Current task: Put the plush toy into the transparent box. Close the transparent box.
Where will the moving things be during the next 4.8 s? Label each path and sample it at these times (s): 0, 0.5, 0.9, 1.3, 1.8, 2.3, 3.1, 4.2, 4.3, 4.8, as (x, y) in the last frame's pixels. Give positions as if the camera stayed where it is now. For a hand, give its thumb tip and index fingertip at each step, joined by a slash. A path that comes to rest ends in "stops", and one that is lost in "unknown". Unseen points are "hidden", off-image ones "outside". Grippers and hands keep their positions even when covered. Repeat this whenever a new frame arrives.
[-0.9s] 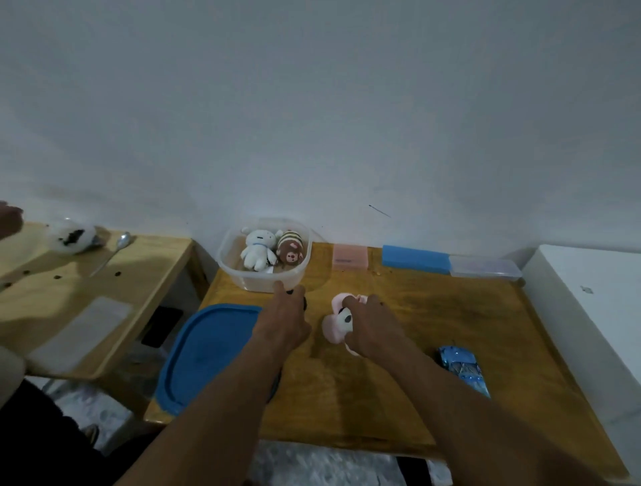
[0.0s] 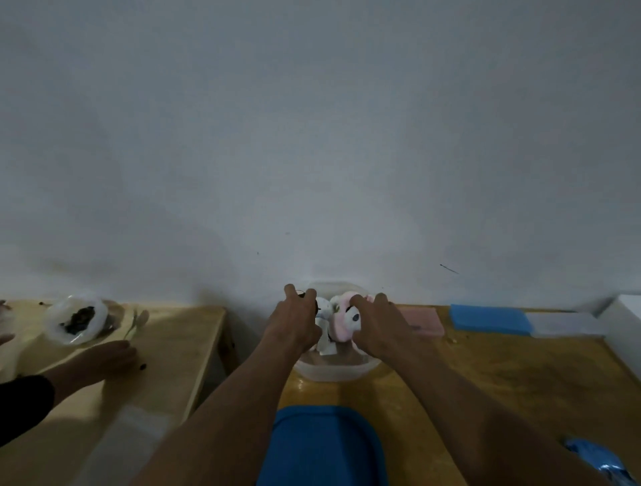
pink and white plush toy: (347, 319) (341, 331) (337, 349) (337, 347) (340, 346) (346, 371) (346, 371) hidden hidden hidden
small black toy: (309, 301) (318, 320) (315, 337) (311, 356) (303, 356) (294, 357) (294, 357) hidden hidden hidden
blue plastic lid: (322, 456) (322, 456) (322, 456) (322, 456) (322, 456) outside (328, 460) (330, 322) stops
left hand: (314, 326)/(310, 296) (321, 336)/(316, 310) unknown
right hand: (353, 336)/(350, 303) (346, 342)/(340, 314) (339, 359)/(331, 331) (339, 360)/(333, 334) (352, 345)/(346, 314) outside/(368, 454) outside/(404, 478) (379, 330)/(381, 317) stops

